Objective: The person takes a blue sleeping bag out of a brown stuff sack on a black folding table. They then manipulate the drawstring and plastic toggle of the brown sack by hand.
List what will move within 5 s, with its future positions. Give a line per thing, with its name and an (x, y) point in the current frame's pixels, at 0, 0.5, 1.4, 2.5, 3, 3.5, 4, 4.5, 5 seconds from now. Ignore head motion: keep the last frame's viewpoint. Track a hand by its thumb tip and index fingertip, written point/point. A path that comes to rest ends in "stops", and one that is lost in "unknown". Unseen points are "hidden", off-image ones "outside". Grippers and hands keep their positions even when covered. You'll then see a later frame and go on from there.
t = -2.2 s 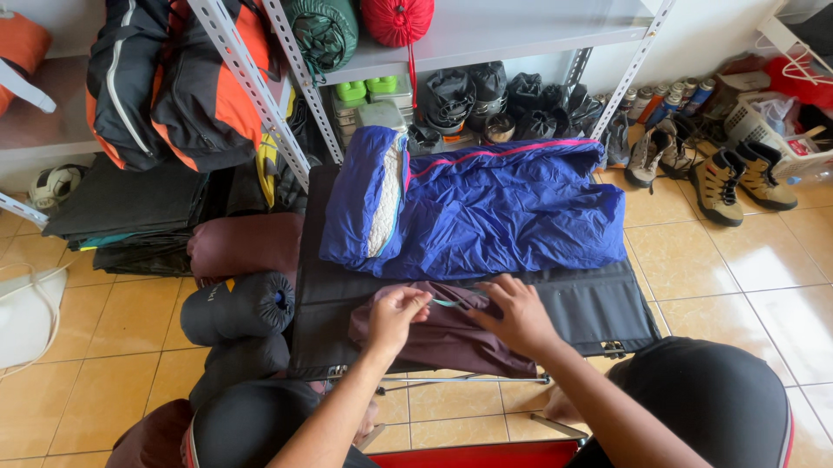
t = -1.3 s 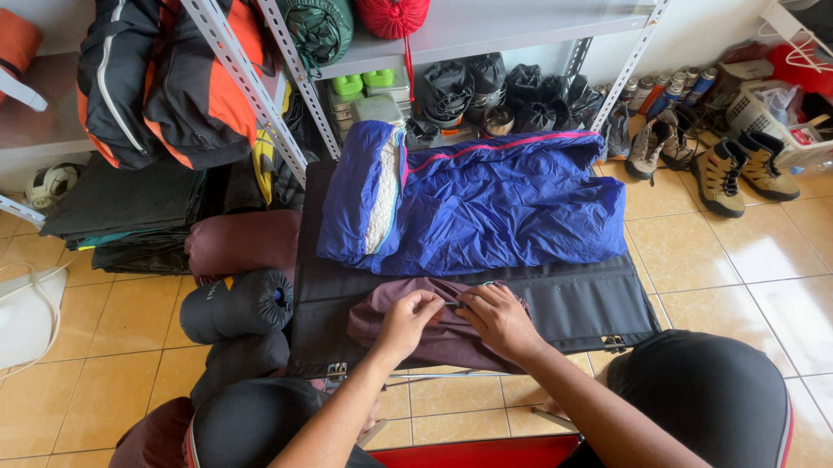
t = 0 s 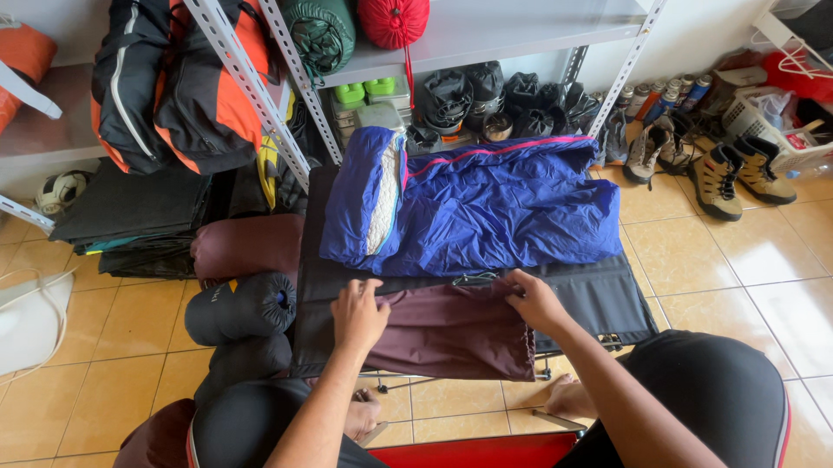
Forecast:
brown drawstring stuff sack: (449, 330) (444, 336) (441, 333) (438, 333) (436, 332) (442, 330) (438, 334) (448, 330) (425, 330)
left hand: (385, 307)/(380, 287) (441, 301)/(441, 301) (412, 279)/(415, 279) (454, 309)/(452, 305) (442, 303)/(441, 301) (391, 275)/(392, 274) (449, 306)/(450, 290) (412, 287)/(411, 283) (473, 346)/(475, 333)
right hand: (507, 297)/(503, 284) (490, 303)/(475, 297) (479, 298)/(484, 296) (450, 317)/(452, 301) (456, 314)/(460, 304) (483, 297)/(486, 287) (455, 324)/(454, 296) (493, 289)/(492, 281) (488, 284)/(472, 304)

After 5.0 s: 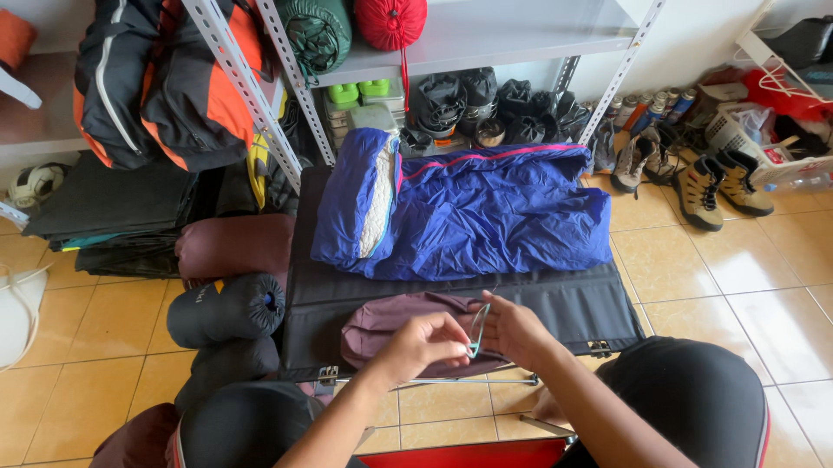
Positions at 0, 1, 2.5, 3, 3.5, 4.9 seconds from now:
left hand: (467, 352)/(469, 338) (475, 315)/(482, 322) (464, 315)/(466, 315) (457, 308)/(461, 309) (461, 309)/(465, 311) (478, 319)/(469, 300)
right hand: (482, 289)/(465, 308) (475, 289)/(469, 301) (472, 333)/(477, 333) (472, 307)/(493, 319) (494, 285)/(488, 290) (479, 296)/(470, 288)

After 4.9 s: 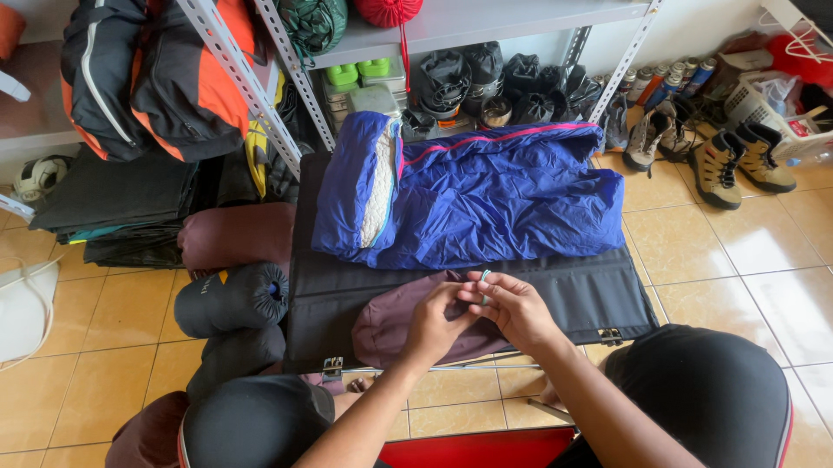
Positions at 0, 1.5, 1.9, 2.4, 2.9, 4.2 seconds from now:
brown drawstring stuff sack: (427, 321) (374, 325) (374, 323) (374, 325) (375, 321) (389, 327)
left hand: (481, 309)/(472, 289) (474, 300)/(470, 265) (471, 292)/(471, 272) (458, 290)/(460, 273) (473, 300)/(474, 293) (469, 316)/(462, 299)
right hand: (483, 286)/(473, 277) (498, 263)/(488, 261) (495, 267)/(484, 267) (510, 261)/(499, 260) (483, 281)/(475, 282) (479, 285)/(471, 298)

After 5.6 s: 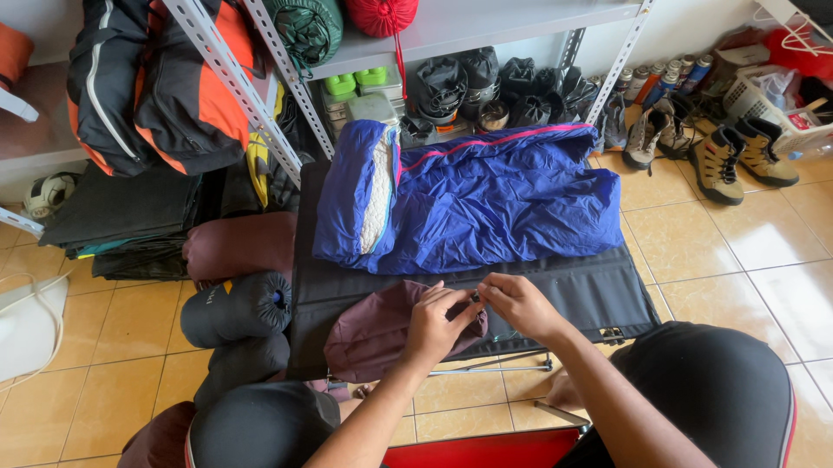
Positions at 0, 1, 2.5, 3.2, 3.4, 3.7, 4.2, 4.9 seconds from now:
brown drawstring stuff sack: (393, 330) (391, 331) (429, 323) (455, 304) (456, 299) (460, 293) (453, 289) (450, 297)
left hand: (484, 305)/(476, 292) (476, 307)/(475, 292) (432, 371)/(430, 292) (373, 298)/(378, 285) (375, 290)/(372, 286) (377, 286)/(375, 281) (351, 303)/(359, 303) (454, 323)/(457, 283)
right hand: (484, 286)/(481, 304) (484, 288)/(483, 305) (477, 322)/(469, 293) (533, 301)/(531, 285) (529, 273)/(530, 275) (543, 276)/(542, 263) (544, 278)/(542, 271) (461, 324)/(458, 289)

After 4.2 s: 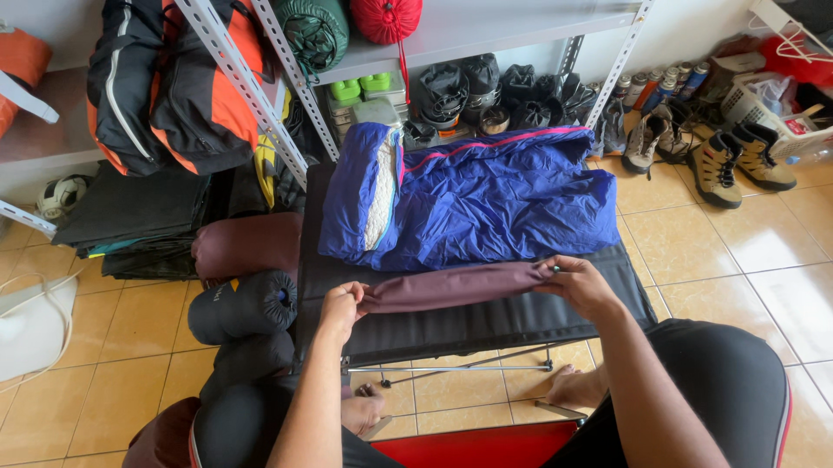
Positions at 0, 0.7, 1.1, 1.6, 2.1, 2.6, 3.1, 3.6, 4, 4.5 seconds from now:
brown drawstring stuff sack: (454, 286) (451, 294) (450, 294) (455, 296) (465, 294) (457, 294) (455, 300) (462, 297) (458, 318) (470, 330)
left hand: (355, 300)/(362, 300) (455, 318)/(458, 280) (415, 301)/(394, 273) (394, 299)/(379, 291) (474, 295)/(467, 280) (444, 298)/(450, 288) (440, 289)/(433, 286) (420, 306)/(428, 302) (479, 343)/(471, 289) (473, 331)/(476, 309)
right hand: (543, 275)/(540, 269) (462, 320)/(459, 285) (488, 296)/(500, 268) (513, 290)/(532, 285) (469, 275)/(471, 278) (480, 295)/(476, 280) (485, 286)/(479, 282) (505, 292)/(503, 290) (482, 313)/(476, 311) (490, 351)/(479, 297)

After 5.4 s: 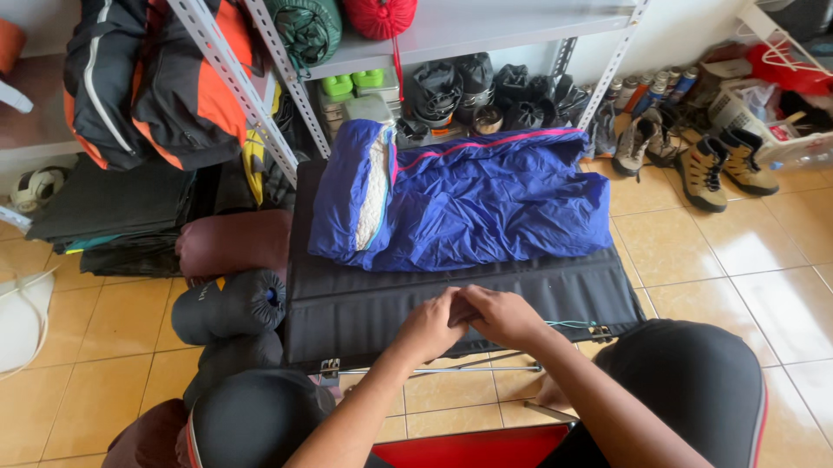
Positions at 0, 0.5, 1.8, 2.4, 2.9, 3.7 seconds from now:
brown drawstring stuff sack: (459, 309) (425, 313) (437, 330) (444, 324) (430, 315) (428, 316)
left hand: (473, 324)/(465, 296) (440, 275)/(446, 281) (448, 297)/(441, 280) (443, 296)/(452, 290) (435, 320)/(455, 267) (447, 316)/(452, 268)
right hand: (470, 320)/(468, 303) (465, 295)/(461, 303) (461, 306)/(458, 304) (475, 296)/(462, 297) (471, 304)/(460, 311) (469, 318)/(459, 333)

